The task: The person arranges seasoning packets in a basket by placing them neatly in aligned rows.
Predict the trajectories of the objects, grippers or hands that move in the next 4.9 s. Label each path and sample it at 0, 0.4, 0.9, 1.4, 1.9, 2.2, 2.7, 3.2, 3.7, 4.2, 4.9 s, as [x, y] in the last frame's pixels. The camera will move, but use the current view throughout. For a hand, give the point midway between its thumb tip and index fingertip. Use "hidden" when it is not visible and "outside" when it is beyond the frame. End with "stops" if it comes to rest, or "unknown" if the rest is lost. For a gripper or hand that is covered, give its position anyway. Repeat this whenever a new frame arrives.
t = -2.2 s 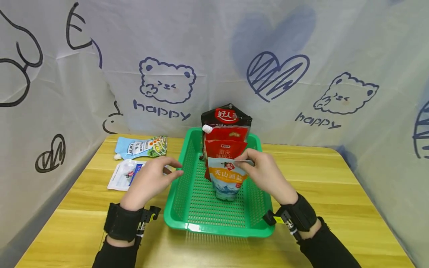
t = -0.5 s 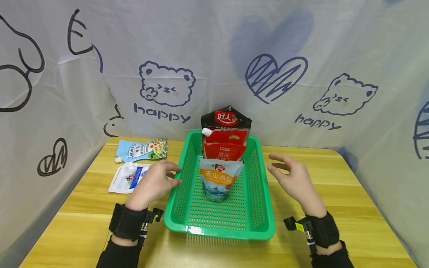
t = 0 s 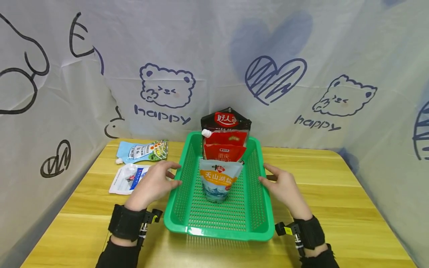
white sea salt pouch with blue band: [133, 179] [133, 179] [133, 179] [143, 178] [143, 178] [143, 178] [142, 178] [139, 172] [142, 163] [154, 163] [177, 176]
left hand: [181, 172] [173, 160] [163, 163] [161, 175] [160, 177] [160, 176] [159, 176] [156, 168] [158, 158] [170, 159] [197, 174]

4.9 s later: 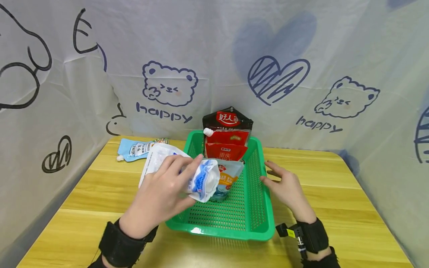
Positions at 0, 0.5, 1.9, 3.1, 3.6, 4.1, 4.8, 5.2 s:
white sea salt pouch with blue band: [180, 173] [187, 178] [193, 172] [208, 154] [202, 156] [201, 156] [214, 173] [218, 185]
left hand: [198, 173] [206, 178] [211, 179] [197, 155] [195, 156] [194, 155] [205, 167] [210, 178]
right hand: [260, 167] [255, 166] [217, 176] [235, 166] [227, 169] [229, 167] [239, 162] [237, 168]

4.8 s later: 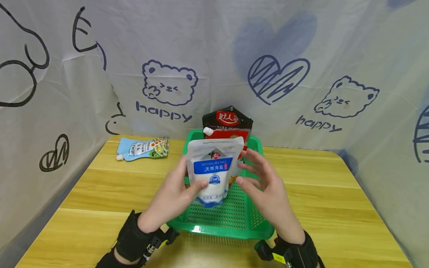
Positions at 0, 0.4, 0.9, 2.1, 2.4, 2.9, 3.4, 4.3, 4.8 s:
white sea salt pouch with blue band: [214, 172] [218, 184] [218, 190] [217, 199] [215, 201] [220, 198] stops
left hand: [205, 166] [210, 178] [211, 184] [180, 170] [180, 171] [180, 172] [181, 172] [165, 151] [162, 146]
right hand: [239, 161] [237, 168] [236, 175] [223, 181] [219, 184] [235, 177] [263, 161] [257, 167] [257, 167]

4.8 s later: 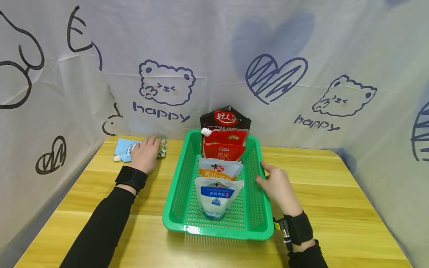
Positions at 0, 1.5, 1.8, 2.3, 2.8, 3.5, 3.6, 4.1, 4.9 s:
light blue Heinz salad dressing pouch: [141, 150] [141, 155] [144, 154] [153, 152] [165, 160] [188, 184] [191, 186] [200, 183] [211, 171]
left hand: [160, 147] [158, 149] [159, 147] [165, 145] [174, 153] [201, 173] [207, 177] [217, 184] [194, 167]
right hand: [255, 167] [255, 167] [255, 167] [255, 166] [256, 166] [243, 164] [238, 167] [223, 178] [234, 173]

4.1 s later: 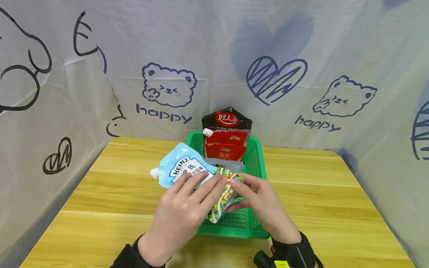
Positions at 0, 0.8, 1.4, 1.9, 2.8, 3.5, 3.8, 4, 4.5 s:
light blue Heinz salad dressing pouch: [202, 181] [212, 169] [214, 162] [205, 166] [217, 187] [224, 199] [227, 189] [225, 186] [220, 199]
left hand: [218, 183] [196, 166] [182, 155] [183, 155] [201, 164] [215, 179] [212, 173] [202, 166] [181, 158]
right hand: [224, 177] [235, 173] [240, 170] [230, 175] [240, 167] [238, 174] [243, 174] [245, 177] [237, 190]

